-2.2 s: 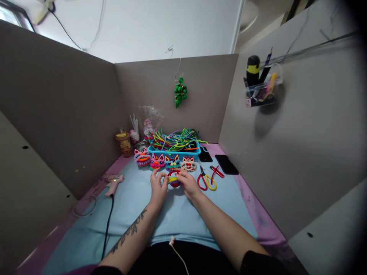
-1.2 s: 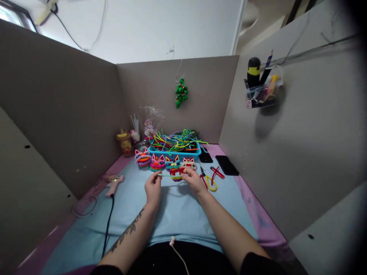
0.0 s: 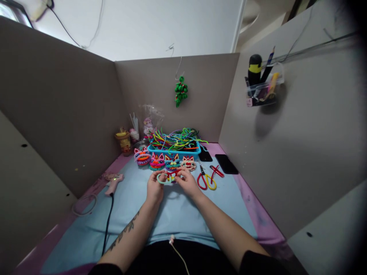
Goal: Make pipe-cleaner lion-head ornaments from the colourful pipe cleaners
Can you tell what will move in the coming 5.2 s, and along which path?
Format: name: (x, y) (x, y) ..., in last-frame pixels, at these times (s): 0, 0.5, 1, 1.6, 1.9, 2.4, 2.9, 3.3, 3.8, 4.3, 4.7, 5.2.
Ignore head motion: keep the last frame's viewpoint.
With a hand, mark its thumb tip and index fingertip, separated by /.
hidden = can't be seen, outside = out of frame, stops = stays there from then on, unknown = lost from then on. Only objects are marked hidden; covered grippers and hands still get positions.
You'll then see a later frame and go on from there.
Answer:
mint green pipe cleaner: (162, 182) (164, 183) (169, 182) (172, 181) (173, 182) (172, 182) (171, 179) (166, 181) (166, 182) (163, 181) (162, 183) (162, 184)
left hand: (164, 174)/(162, 173) (168, 176)/(166, 175) (171, 181)/(171, 175) (171, 182)/(175, 177) (172, 182)/(176, 179) (174, 182)/(175, 180) (171, 181)/(175, 179) (169, 178)/(164, 170) (167, 175)/(167, 172) (162, 173)/(162, 172) stops

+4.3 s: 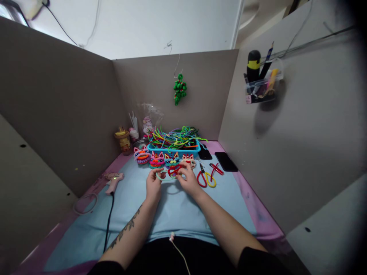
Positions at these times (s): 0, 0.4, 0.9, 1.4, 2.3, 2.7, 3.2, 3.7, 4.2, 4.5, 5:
red, yellow and purple woven pipe-cleaner lion head: (175, 170) (174, 172) (173, 173) (171, 176) (174, 170) (173, 171) (173, 171) (174, 171) (177, 168) (182, 166) (177, 174)
mint green pipe cleaner: (162, 180) (162, 182) (161, 183) (161, 183) (163, 184) (164, 185) (165, 185) (164, 184) (172, 177) (183, 192) (170, 170)
left hand: (161, 171)/(162, 170) (166, 172)/(164, 171) (164, 172)/(163, 172) (164, 172)/(163, 172) (174, 179)/(172, 172) (173, 178)/(173, 175) (173, 178)/(171, 175) (174, 178)/(172, 175) (181, 185)/(173, 169) (182, 208)/(188, 187) (168, 174)/(165, 170)
right hand: (177, 175)/(178, 177) (177, 176)/(177, 177) (176, 178)/(176, 179) (175, 179)/(176, 181) (178, 176)/(174, 176) (177, 178)/(173, 178) (177, 177)/(173, 177) (177, 177)/(174, 177) (180, 172)/(180, 173) (184, 167)/(185, 170) (182, 168)/(182, 169)

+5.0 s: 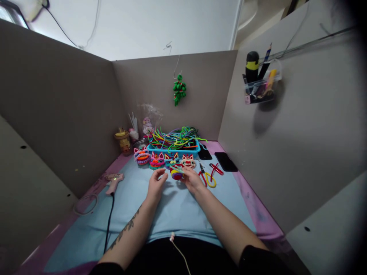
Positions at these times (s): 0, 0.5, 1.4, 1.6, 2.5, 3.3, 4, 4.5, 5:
red, yellow and purple woven pipe-cleaner lion head: (177, 175) (169, 174) (172, 183) (171, 181) (171, 171) (172, 174) (170, 177) (172, 172) (171, 172)
mint green pipe cleaner: (170, 170) (175, 170) (175, 168) (173, 170) (177, 165) (179, 173) (185, 175) (182, 174) (184, 171)
left hand: (167, 174)/(165, 171) (170, 175)/(171, 173) (168, 173)/(171, 176) (166, 172)/(169, 174) (171, 175)/(166, 167) (173, 179)/(170, 169) (174, 180)/(169, 169) (174, 177)/(173, 176) (172, 176)/(171, 174)
right hand: (182, 169)/(182, 169) (176, 174)/(178, 174) (177, 178)/(176, 176) (176, 178)/(177, 177) (177, 173)/(175, 174) (179, 176)/(173, 172) (176, 182)/(168, 170) (176, 177)/(172, 167) (175, 177)/(172, 169)

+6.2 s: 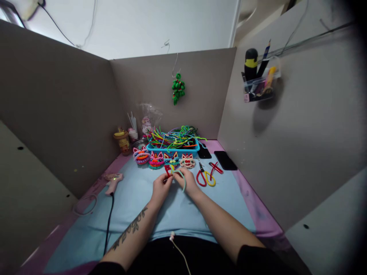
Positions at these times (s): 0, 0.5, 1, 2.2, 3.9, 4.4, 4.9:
red, yellow and purple woven pipe-cleaner lion head: (171, 172) (171, 172) (170, 173) (167, 178) (176, 178) (176, 177) (171, 170)
mint green pipe cleaner: (183, 177) (182, 178) (181, 178) (180, 168) hidden (189, 166) (185, 168)
left hand: (173, 177)/(173, 176) (172, 177)/(171, 176) (172, 176)/(171, 176) (170, 177)/(168, 175) (179, 182)/(176, 185) (178, 180)/(177, 181) (173, 177)/(171, 174)

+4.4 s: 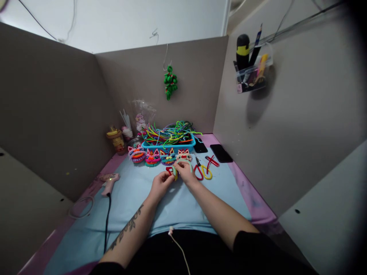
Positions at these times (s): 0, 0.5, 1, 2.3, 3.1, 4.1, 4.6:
red, yellow and purple woven pipe-cleaner lion head: (173, 173) (167, 167) (166, 166) (168, 164) (165, 170) (162, 166) (161, 168)
mint green pipe cleaner: (185, 161) (181, 163) (181, 163) (172, 170) (169, 182) (177, 175) (179, 162)
left hand: (174, 177)/(173, 177) (169, 173)/(168, 171) (168, 173)/(166, 172) (161, 169)/(159, 164) (163, 172)/(161, 164) (164, 171)/(155, 162) (164, 171)/(154, 163)
right hand: (175, 165)/(176, 168) (171, 169)/(172, 170) (170, 171)/(172, 172) (172, 168)/(173, 168) (169, 172)/(171, 175) (168, 172)/(166, 170) (177, 161)/(176, 163)

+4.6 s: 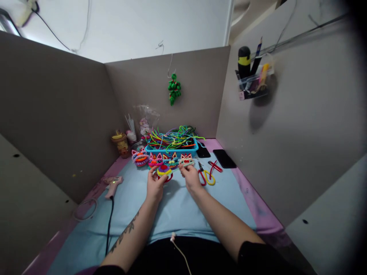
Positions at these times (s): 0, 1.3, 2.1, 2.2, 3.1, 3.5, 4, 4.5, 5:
mint green pipe cleaner: (182, 166) hidden (179, 165) (179, 163) (181, 170) (179, 169) (179, 170) stops
left hand: (167, 175)/(157, 167) (168, 176)/(163, 168) (164, 174)/(162, 165) (164, 174)/(162, 165) (166, 173)/(167, 169) (163, 173)/(165, 169) (164, 174)/(165, 168) (164, 175)/(164, 168) (164, 174)/(167, 169)

